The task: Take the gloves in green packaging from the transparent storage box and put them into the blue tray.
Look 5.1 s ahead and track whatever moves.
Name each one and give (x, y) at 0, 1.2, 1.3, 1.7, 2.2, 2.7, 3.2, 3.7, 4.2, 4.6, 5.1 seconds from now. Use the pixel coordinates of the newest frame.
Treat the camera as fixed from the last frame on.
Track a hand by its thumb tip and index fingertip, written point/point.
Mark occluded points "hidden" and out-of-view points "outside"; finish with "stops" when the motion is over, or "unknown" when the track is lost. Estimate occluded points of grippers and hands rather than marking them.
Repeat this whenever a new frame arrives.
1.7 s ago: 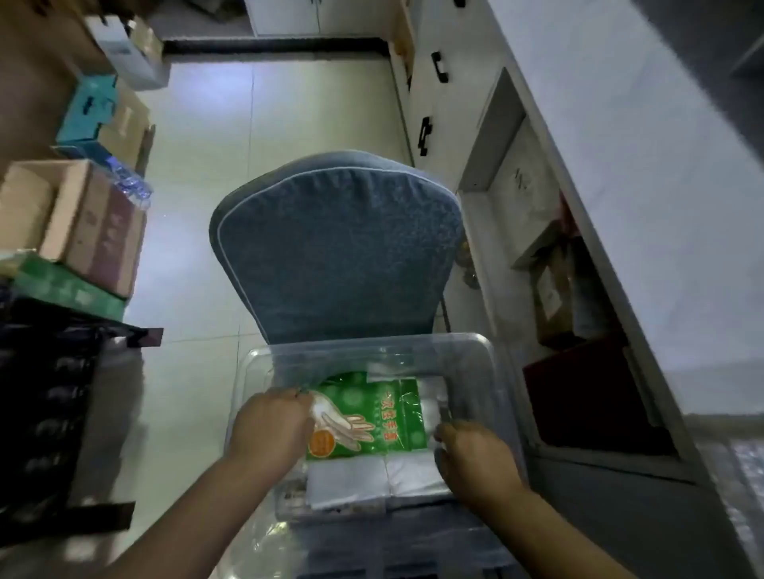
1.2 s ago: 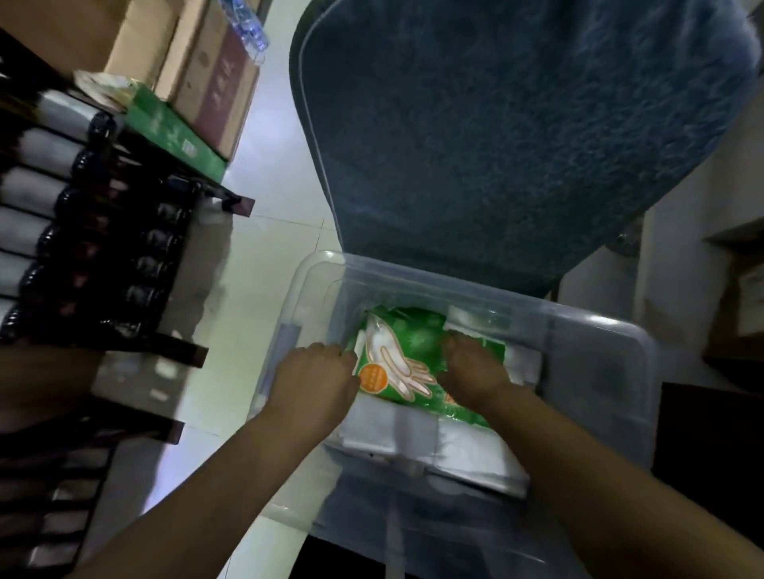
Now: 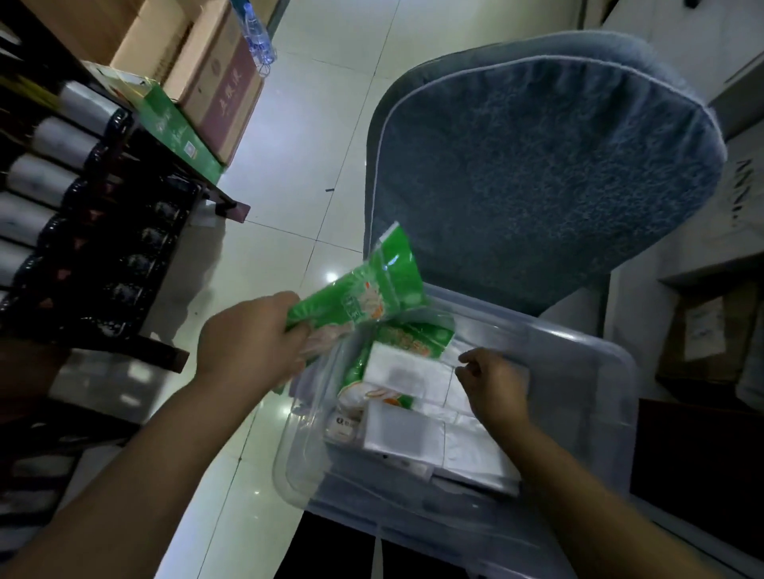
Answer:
green pack of disposable gloves: (356, 303) (342, 252) (357, 236) (497, 169) (695, 240) outside hidden hidden hidden hidden hidden
green pack of disposable gloves: (403, 341) (459, 332) (516, 345) outside outside hidden hidden hidden hidden hidden hidden
left hand: (305, 322)/(292, 330) (289, 283)/(284, 285) (305, 264)/(299, 267) (484, 198)/(493, 181) outside outside unknown
right hand: (460, 370)/(461, 359) (508, 330)/(502, 343) (571, 310)/(566, 318) unknown

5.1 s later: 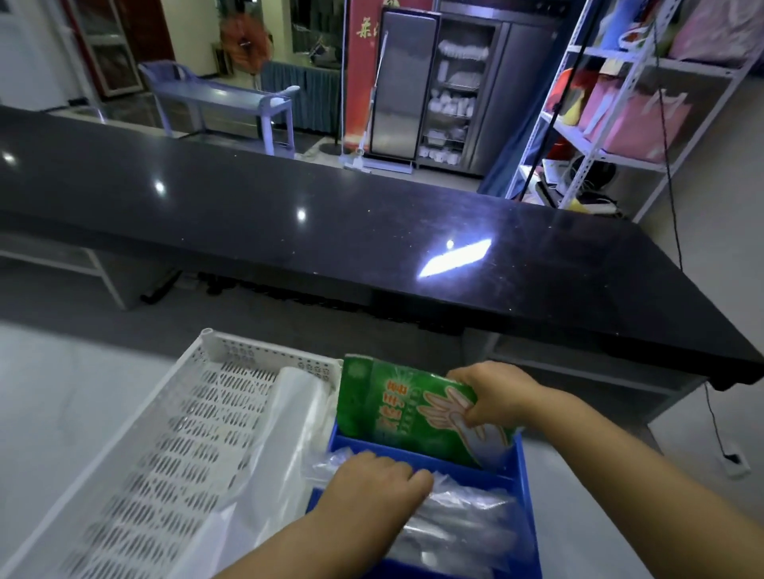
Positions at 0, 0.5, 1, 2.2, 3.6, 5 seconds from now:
green pack of disposable gloves: (420, 412) (414, 410) (424, 388) stops
loose clear plastic gloves: (432, 495) (426, 510) (423, 422) (419, 436) (440, 427) (459, 480)
left hand: (383, 540)/(393, 513) (375, 573)/(387, 534) (409, 411)/(421, 396) (392, 455)/(405, 409) (402, 441)/(401, 444) outside
right hand: (461, 422)/(450, 400) (441, 409)/(439, 379) (432, 422)/(424, 382) (432, 464)/(449, 461) (464, 432)/(469, 439) (325, 523)/(325, 533)

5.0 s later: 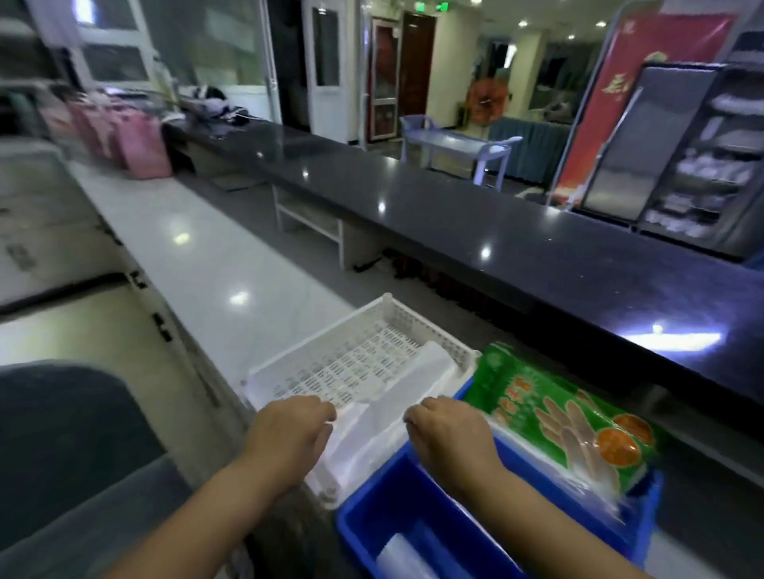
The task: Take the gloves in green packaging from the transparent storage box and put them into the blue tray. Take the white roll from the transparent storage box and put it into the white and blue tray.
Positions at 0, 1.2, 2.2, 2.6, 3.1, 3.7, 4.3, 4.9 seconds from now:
large white roll of plastic bags: hidden outside outside outside outside outside outside (309, 333)
large white roll of plastic bags: hidden outside outside outside outside outside (173, 473) (434, 373)
left hand: (327, 434)/(329, 426) outside outside outside outside outside outside (296, 331)/(279, 339)
right hand: (427, 441)/(425, 446) outside outside outside/(81, 576) outside outside (160, 517)/(144, 512) (442, 404)/(443, 403)

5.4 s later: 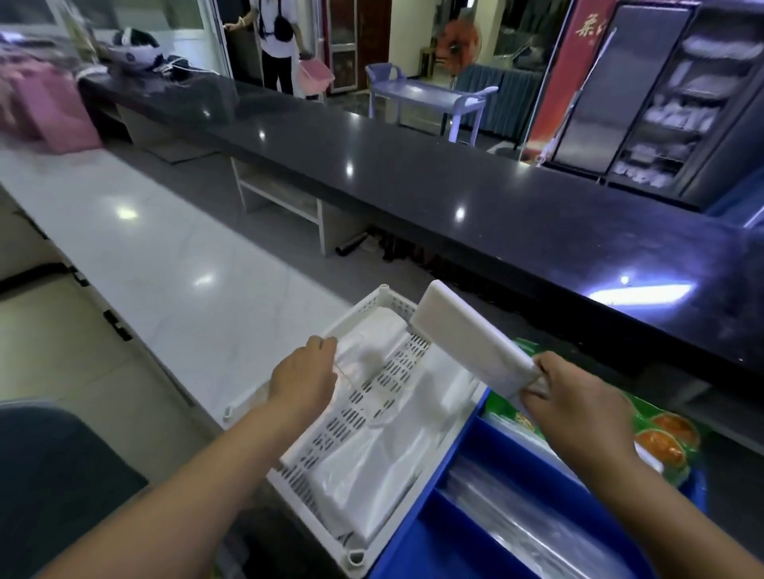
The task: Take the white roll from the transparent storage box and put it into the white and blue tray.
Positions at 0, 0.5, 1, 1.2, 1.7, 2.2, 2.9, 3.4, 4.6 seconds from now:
large white roll of plastic bags: (346, 364) (337, 356) (314, 359) (314, 359) (314, 359) (314, 359) (314, 359) (314, 359) hidden
large white roll of plastic bags: (507, 364) (455, 343) (347, 357) (350, 369) (364, 384) (359, 386) (359, 386) (359, 386) hidden
loose white plastic bags: (394, 448) (394, 448) (394, 448) (394, 448) (394, 448) (381, 442) (388, 432) (369, 447) hidden
left hand: (329, 367)/(330, 347) (335, 398)/(345, 360) (300, 375)/(303, 375) (313, 389)/(305, 392) (321, 410)/(319, 386) (337, 443)/(326, 452) (321, 461)/(364, 433) (280, 423)/(293, 394) outside
right hand: (525, 393)/(535, 385) (481, 370)/(482, 358) (363, 346)/(361, 334) (366, 346)/(368, 327) (407, 392)/(380, 394) (408, 382)/(405, 379) (411, 365)/(415, 367) (404, 359)/(400, 344) outside

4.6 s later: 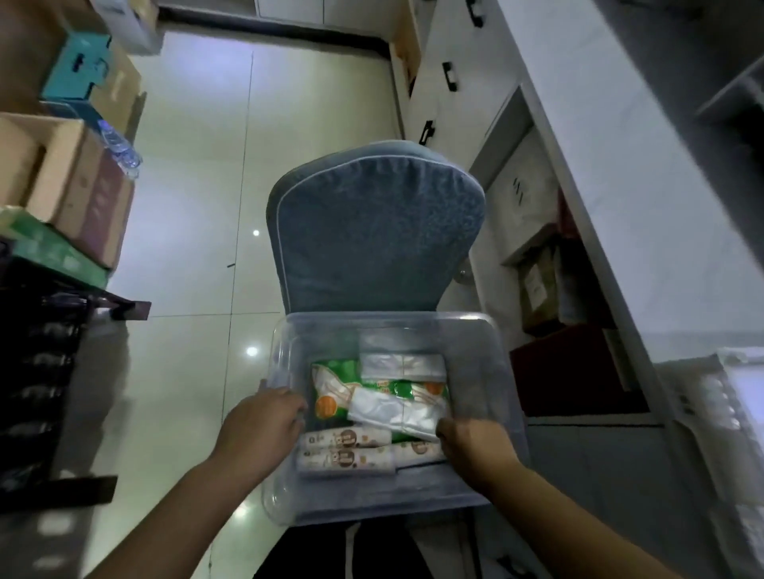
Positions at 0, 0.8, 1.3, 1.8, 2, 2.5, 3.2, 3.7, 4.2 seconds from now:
small banded bundle of plastic bags: (398, 413) (390, 401) (407, 388) (410, 391) (416, 394) (411, 398) (412, 387) (415, 399) (522, 382)
small banded bundle of plastic bags: (402, 367) (402, 367) (402, 367) (402, 367) (402, 364) (406, 374) (405, 388) (406, 396) (507, 353)
left hand: (301, 412)/(309, 404) (360, 440)/(362, 434) (399, 384)/(395, 364) (354, 375)/(359, 376) (375, 360)/(364, 355) (369, 380)/(380, 366) (387, 392)/(395, 377) (385, 389)/(394, 385) (494, 398)/(502, 311)
right hand: (448, 451)/(451, 447) (411, 425)/(401, 402) (414, 395)/(411, 389) (420, 394)/(420, 393) (429, 402)/(426, 399) (427, 419)/(424, 408) (420, 389)/(418, 372) (431, 410)/(422, 388) (536, 413)/(540, 395)

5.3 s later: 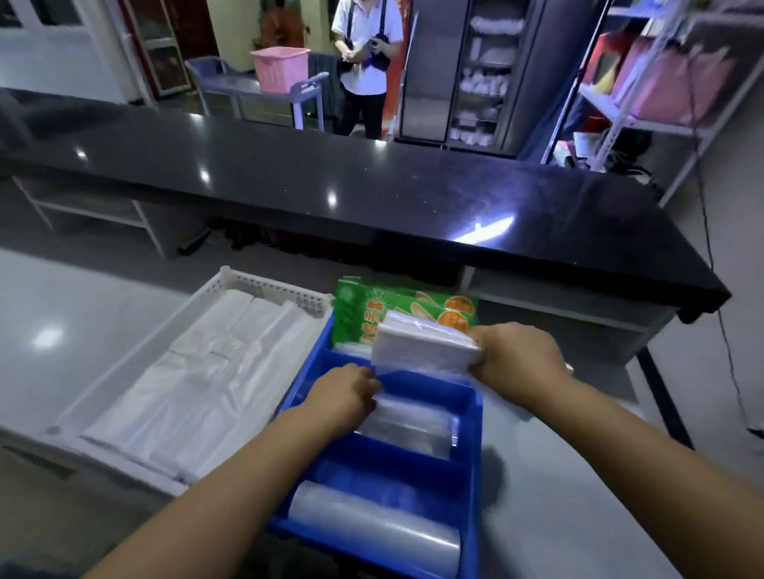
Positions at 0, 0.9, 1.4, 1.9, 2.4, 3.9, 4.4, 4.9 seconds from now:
small banded bundle of plastic bags: (439, 351) (389, 372) (384, 398) (374, 409) (386, 404) (375, 387) (375, 387) hidden
small banded bundle of plastic bags: (436, 328) (372, 342) (367, 369) (363, 378) (376, 365) (379, 380) hidden hidden
flat stack of clear plastic bags: (400, 424) (378, 431) (381, 430) (377, 428) (380, 424) hidden hidden hidden
left hand: (372, 397)/(375, 386) (361, 417)/(353, 423) (365, 423)/(364, 420) (369, 419)/(366, 424) (366, 404)/(367, 406) (158, 474)/(149, 486) outside outside
right hand: (465, 354)/(462, 349) (394, 364)/(396, 357) (397, 390)/(393, 380) (388, 406)/(385, 394) (405, 390)/(400, 368) (263, 440)/(286, 437) outside outside

